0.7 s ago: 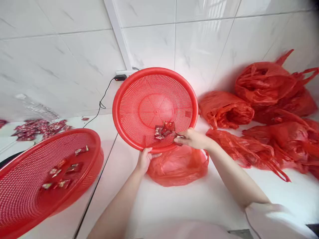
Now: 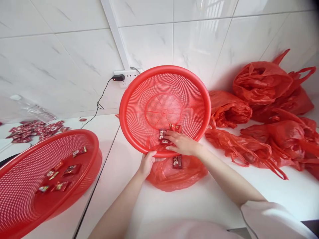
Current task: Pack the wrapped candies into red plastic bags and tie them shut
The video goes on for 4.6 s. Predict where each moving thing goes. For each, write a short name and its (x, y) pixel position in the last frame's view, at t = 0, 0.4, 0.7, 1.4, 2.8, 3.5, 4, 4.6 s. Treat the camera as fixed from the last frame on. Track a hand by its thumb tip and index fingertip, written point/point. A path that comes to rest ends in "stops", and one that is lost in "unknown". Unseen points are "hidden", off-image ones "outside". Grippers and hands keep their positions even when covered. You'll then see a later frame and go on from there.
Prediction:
red plastic colander basket: (165, 111) (156, 110) (154, 110) (165, 111) (171, 110) (158, 108) (157, 106) (168, 107)
dark red and white wrapped candy: (163, 135) (163, 135) (163, 135) (163, 133) (179, 169) stops
red wrapped candy with white emblem: hidden hidden hidden hidden (167, 138) (167, 136) (171, 156) (169, 174)
left hand: (157, 150)/(159, 143) (153, 148)/(155, 141) (150, 147)/(153, 142) (157, 150)/(158, 141) (158, 151)/(159, 142) (151, 148)/(153, 141) (150, 148)/(151, 139) (155, 149)/(155, 142)
right hand: (166, 148)/(163, 138) (170, 152)/(167, 141) (172, 148)/(166, 145) (165, 155)/(159, 138) (164, 150)/(161, 136) (168, 141)/(163, 139) (173, 159)/(176, 156) (169, 145)/(168, 132)

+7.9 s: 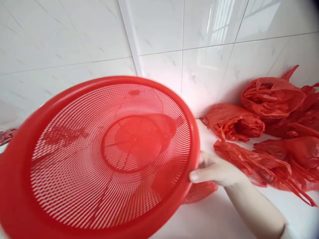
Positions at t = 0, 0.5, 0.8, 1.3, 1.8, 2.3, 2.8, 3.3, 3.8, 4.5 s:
red plastic colander basket: hidden (64, 195) (50, 203) (62, 187) stops
red plastic bag: (192, 186) (192, 186) (192, 186) (192, 186) (185, 179) (191, 172) (185, 150) (181, 165) (178, 165) (173, 164)
right hand: (193, 180)/(178, 178) (103, 189)/(111, 200) (101, 192)/(100, 200) (132, 190)/(127, 185) (210, 168)/(207, 156) (230, 125)/(229, 118) (212, 123)/(219, 103) (185, 161)/(173, 150) (191, 135)/(189, 136) (185, 154)/(179, 138)

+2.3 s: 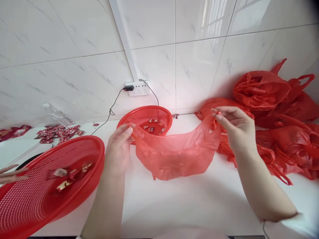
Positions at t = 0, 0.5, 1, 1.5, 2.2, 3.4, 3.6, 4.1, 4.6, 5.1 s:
red plastic bag: (174, 154) (171, 139) (169, 158) (169, 156) (165, 156) (177, 147) (180, 142) (181, 153) (237, 131) (280, 138)
left hand: (131, 128)/(133, 125) (151, 127)/(140, 108) (182, 145)/(185, 150) (160, 125)/(176, 127) (156, 123)/(174, 124) (149, 127)/(150, 143) (141, 125)/(139, 140) (162, 140)/(169, 138) (168, 140)/(170, 138) (171, 141)/(172, 142)
right hand: (218, 116)/(217, 110) (201, 115)/(208, 96) (176, 151)/(164, 141) (183, 127)/(182, 129) (177, 145)/(171, 130) (199, 115)/(203, 124) (219, 104)/(222, 116) (180, 141)/(181, 132) (258, 141)/(244, 122) (277, 141)/(283, 134)

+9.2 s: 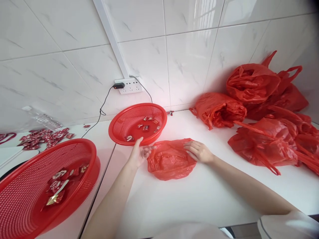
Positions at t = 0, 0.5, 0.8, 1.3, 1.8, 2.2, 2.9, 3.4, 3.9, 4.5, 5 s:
red plastic colander basket: (138, 124) (142, 100) (157, 95) (159, 105) (158, 106) (148, 104) (147, 102) (145, 101) (144, 101) (144, 101) (141, 101)
small orange wrapped candy: hidden hidden hidden hidden (177, 132) (172, 142) (171, 132) (175, 134) (170, 139) (167, 148) (165, 155)
small dark red wrapped candy: hidden hidden hidden hidden hidden (175, 150) (174, 159) stops
red wrapped candy with gold print: hidden hidden hidden hidden hidden hidden hidden hidden hidden (173, 141) (176, 133)
left hand: (144, 137)/(152, 143) (152, 140)/(151, 133) (153, 133)/(155, 130) (147, 135)/(151, 130) (146, 134)/(148, 132) (141, 133)/(142, 129) (139, 132)/(142, 128) (138, 132)/(141, 128) (138, 132)/(141, 127) (138, 131)/(141, 128) (136, 131)/(138, 127)
right hand: (188, 152)/(184, 150) (184, 127)/(180, 121) (172, 123)/(172, 112) (172, 151)/(165, 137) (174, 135)/(173, 136) (170, 147)/(174, 150) (168, 136)/(173, 141) (170, 138)/(178, 146) (168, 142)/(171, 146) (169, 148)/(171, 146) (175, 126)/(173, 126)

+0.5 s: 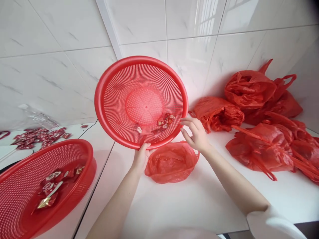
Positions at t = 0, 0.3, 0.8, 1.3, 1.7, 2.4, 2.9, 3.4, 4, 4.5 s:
red plastic colander basket: (142, 103) (157, 98) (159, 108) (158, 109) (148, 107) (147, 105) (145, 104) (145, 104) (144, 104) (141, 104)
small orange wrapped candy: hidden hidden hidden (176, 135) (170, 145) (170, 135) (174, 138) (169, 142) (165, 151) (163, 158)
small dark red wrapped candy: hidden hidden hidden hidden (174, 154) (172, 163) stops
red wrapped candy with gold print: hidden hidden hidden hidden hidden hidden hidden hidden (171, 145) (175, 136)
left hand: (151, 143)/(150, 136) (152, 136)/(154, 132) (146, 137)/(150, 133) (145, 137)/(147, 134) (139, 135)/(141, 131) (138, 135)/(141, 131) (137, 134)/(140, 130) (137, 134)/(140, 130) (136, 134)/(140, 130) (135, 134)/(137, 129)
right hand: (183, 130)/(179, 124) (171, 126)/(171, 116) (170, 154)/(164, 140) (173, 138)/(172, 139) (169, 150)/(172, 153) (167, 139)/(171, 144) (169, 142)/(176, 149) (166, 145)/(169, 150) (167, 151)/(170, 149) (174, 129)/(172, 130)

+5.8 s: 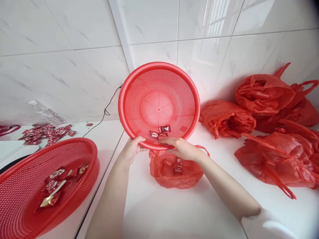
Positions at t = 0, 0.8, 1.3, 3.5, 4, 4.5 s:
red plastic colander basket: (159, 106) (152, 112) (151, 115) (147, 117) (152, 116) (151, 118)
red candy with white oval label: (154, 134) (160, 135) (161, 140) hidden hidden hidden
left hand: (147, 138)/(148, 134) (154, 151)/(152, 142) (152, 152)/(151, 144) (148, 154)/(144, 147) (149, 154)/(146, 147) (149, 154)/(147, 149)
right hand: (166, 150)/(158, 143) (159, 146)/(157, 134) (164, 144)/(163, 144) unknown

